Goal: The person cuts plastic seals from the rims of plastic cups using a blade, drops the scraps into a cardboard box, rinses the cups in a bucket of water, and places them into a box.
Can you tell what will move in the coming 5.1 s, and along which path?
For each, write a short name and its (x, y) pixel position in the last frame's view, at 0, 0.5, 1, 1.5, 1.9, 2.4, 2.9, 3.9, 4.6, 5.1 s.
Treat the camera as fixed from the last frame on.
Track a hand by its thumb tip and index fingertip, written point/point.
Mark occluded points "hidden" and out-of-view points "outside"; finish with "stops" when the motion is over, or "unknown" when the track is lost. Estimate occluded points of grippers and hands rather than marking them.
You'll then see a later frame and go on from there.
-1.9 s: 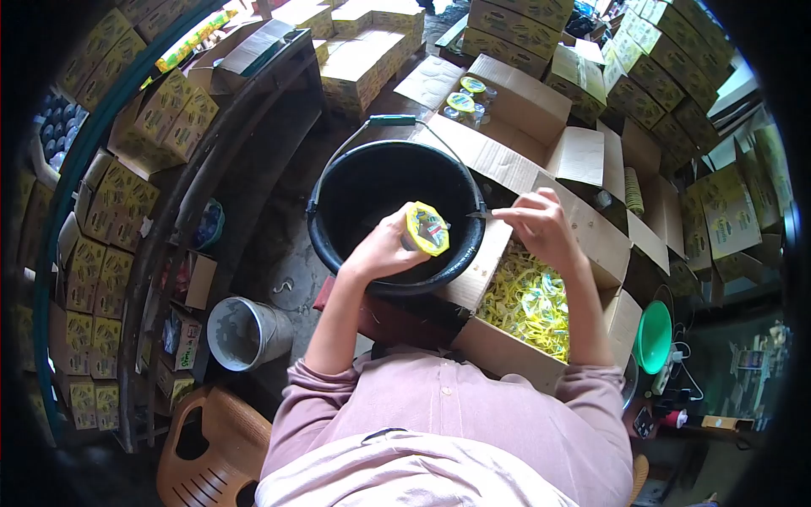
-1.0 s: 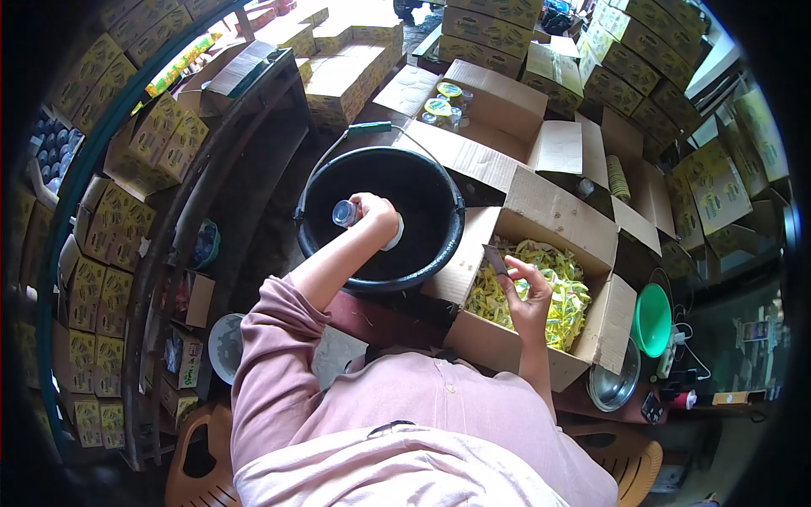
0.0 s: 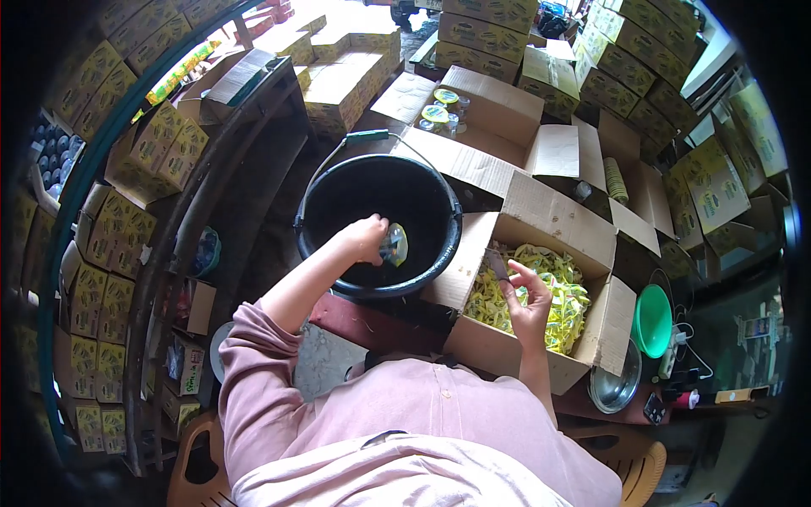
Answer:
clear plastic cup with yellow rim: (392, 245) (373, 270) (382, 250) (375, 271) (403, 231) (408, 216) (419, 227) (420, 237) (419, 256) (433, 234)
flat metal blade: (498, 266) (497, 260) (497, 258) (498, 259) (498, 256) (481, 214) (443, 205) (433, 220) (434, 232) (448, 218)
left hand: (379, 263)/(383, 229) (360, 282)/(356, 263) (370, 273)/(367, 242) (366, 284)/(364, 265) (395, 246)/(397, 219) (420, 240)/(412, 206) (422, 254)/(405, 213) (425, 269)/(422, 228) (417, 304)/(438, 284) (450, 264)/(427, 214)
right hand: (503, 284)/(509, 264) (501, 280)/(509, 258) (501, 277)/(508, 258) (502, 278)/(509, 258) (500, 275)/(509, 255) (490, 225)/(491, 219) (468, 217)/(457, 208) (456, 230)/(448, 216) (443, 233)/(432, 212) (464, 227)/(456, 208)

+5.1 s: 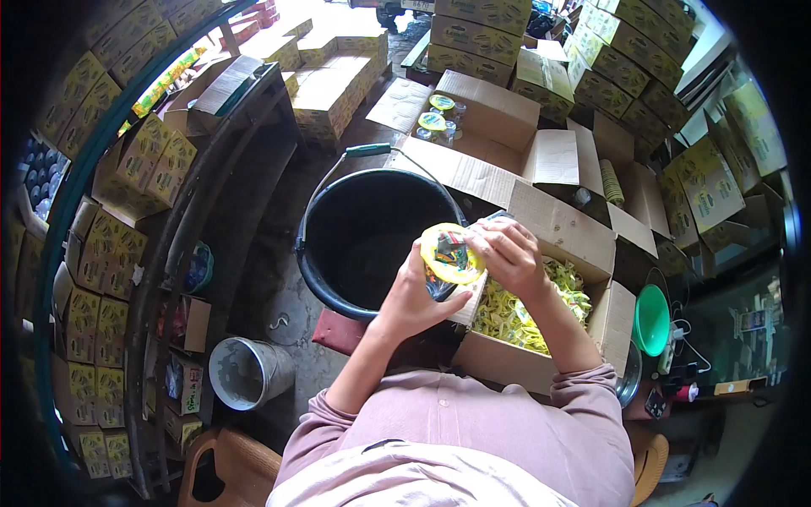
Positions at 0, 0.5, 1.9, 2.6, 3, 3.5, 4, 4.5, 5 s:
clear plastic cup with yellow rim: (447, 260) (506, 302) (612, 301) (587, 336) (592, 341) (601, 346) (597, 342) (600, 305) (599, 298)
flat metal blade: (464, 243) (527, 288) (623, 295) (604, 315) (605, 313) (605, 320) (614, 295) (611, 305) (630, 304)
left hand: (466, 290)/(441, 239) (504, 331)/(503, 280) (598, 333)/(602, 292) (587, 355)/(603, 325) (589, 360)/(601, 353) (585, 352)/(611, 363) (575, 344)/(607, 359) (597, 333)/(600, 290) (601, 325)/(602, 276)
right hand: (479, 252)/(473, 234) (538, 302)/(539, 287) (623, 306)/(627, 299) (612, 319)/(615, 308) (606, 323)/(611, 314) (603, 326)/(612, 316) (615, 301)/(624, 291) (607, 320)/(613, 291) (624, 313)/(631, 303)

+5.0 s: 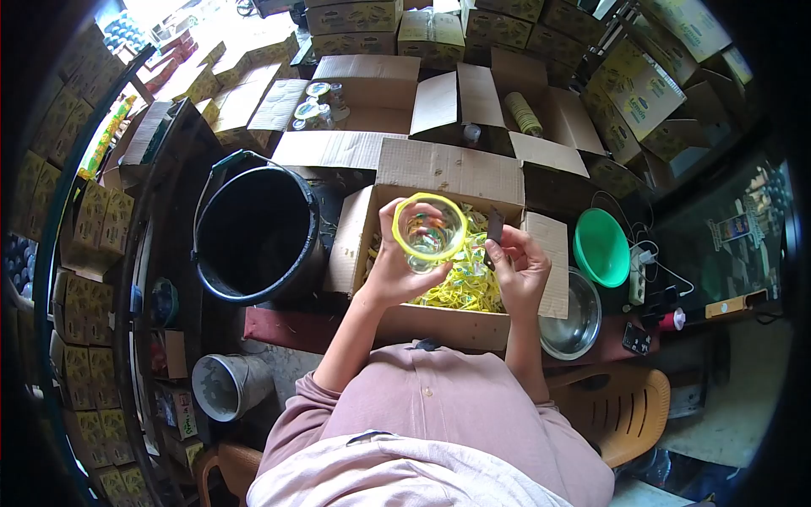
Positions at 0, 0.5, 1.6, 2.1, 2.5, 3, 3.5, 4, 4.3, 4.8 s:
clear plastic cup with yellow rim: (427, 231) (416, 226) (428, 238) (428, 243) (429, 243) (428, 243) (435, 250) (438, 252) (441, 254) (446, 259)
flat metal blade: (494, 229) (482, 241) (471, 243) (476, 231) (472, 235) (471, 237) (476, 227) (478, 228) (481, 231) (481, 236)
left hand: (447, 262)/(419, 204) (440, 253)/(407, 207) (463, 267)/(410, 217) (455, 274)/(412, 221) (455, 275)/(411, 222) (455, 275)/(412, 220) (456, 286)/(419, 226) (457, 288)/(425, 225) (459, 293)/(429, 227) (460, 297)/(435, 229)
right hand: (489, 242)/(495, 227) (474, 252)/(485, 236) (461, 257)/(472, 246) (468, 248)/(479, 239) (465, 254)/(474, 245) (466, 257)/(475, 248) (473, 248)/(480, 236) (474, 249)/(482, 239) (476, 253)/(483, 245) (481, 257)/(486, 245)

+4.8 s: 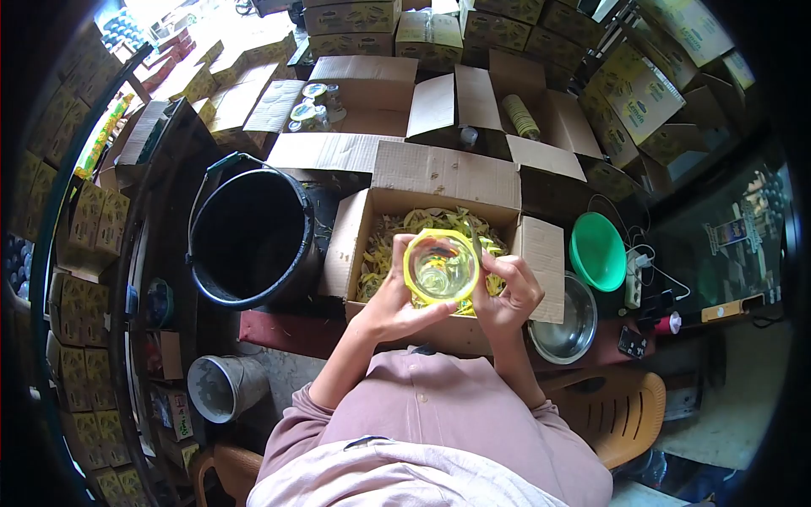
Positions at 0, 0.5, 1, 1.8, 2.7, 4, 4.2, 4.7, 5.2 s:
flat metal blade: (476, 245) (479, 248) (479, 246) (476, 240) (477, 246) (479, 257) (479, 261) (479, 256) (479, 246)
left hand: (455, 305)/(430, 236) (453, 309)/(434, 240) (452, 313)/(438, 242) (460, 297)/(445, 240) (452, 304)/(450, 249) (451, 298)/(447, 242) (451, 298)/(446, 238) (449, 303)/(447, 244) (461, 300)/(446, 236)
right hand: (476, 265)/(482, 254) (478, 264)/(485, 258) (479, 267)/(485, 259) (476, 265)/(482, 255) (478, 269)/(481, 258) (473, 277)/(483, 271) (475, 280)/(484, 273) (475, 275)/(481, 263) (477, 270)/(482, 259)

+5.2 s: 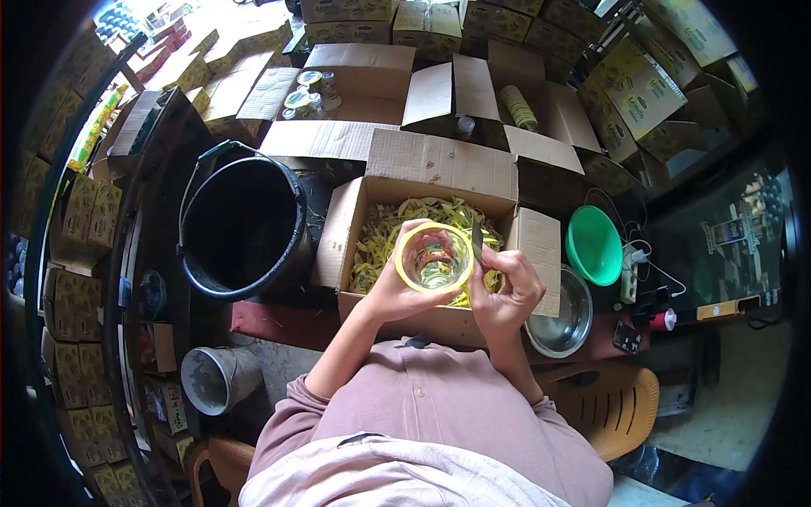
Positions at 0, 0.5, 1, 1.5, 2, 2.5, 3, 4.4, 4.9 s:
flat metal blade: (476, 237) (475, 242) (479, 241) (486, 244) (484, 239) (485, 244) (480, 241) (485, 258) (486, 253)
left hand: (457, 292)/(442, 226) (454, 301)/(443, 230) (454, 307)/(447, 234) (451, 286)/(437, 218) (448, 297)/(443, 232) (449, 301)/(450, 241) (458, 297)/(441, 226) (458, 293)/(446, 231) (452, 306)/(451, 244)
right hand: (475, 262)/(480, 250) (477, 262)/(482, 254) (478, 267)/(484, 256) (477, 265)/(487, 256) (480, 262)/(487, 250) (482, 266)/(488, 256) (480, 261)/(485, 250) (478, 279)/(488, 268) (483, 272)/(489, 260)

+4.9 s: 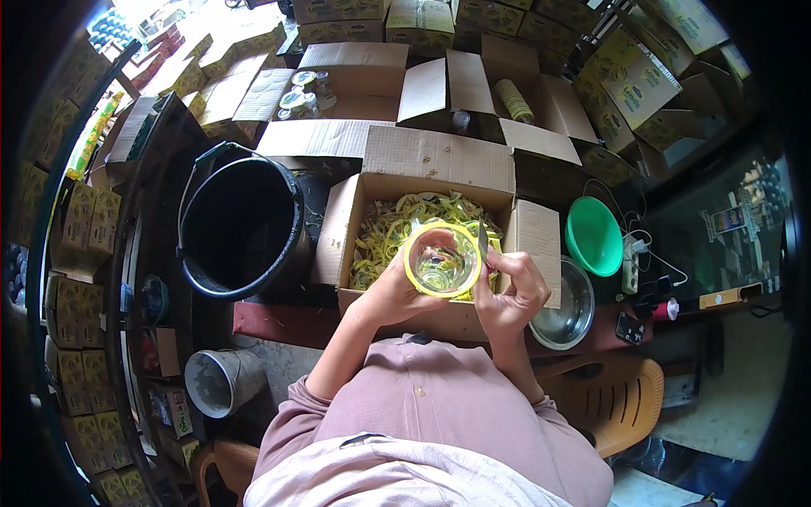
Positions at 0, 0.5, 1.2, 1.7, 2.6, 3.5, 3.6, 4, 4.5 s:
clear plastic cup with yellow rim: (442, 261) (438, 264) (441, 263) (435, 260) (442, 266) (443, 267) (444, 270) (444, 275) (439, 278)
left hand: (451, 298)/(448, 235) (441, 302)/(449, 240) (441, 300)/(451, 241) (451, 292)/(449, 238) (450, 304)/(448, 234) (458, 297)/(454, 240) (458, 300)/(458, 244) (455, 309)/(460, 252) (442, 317)/(458, 261)

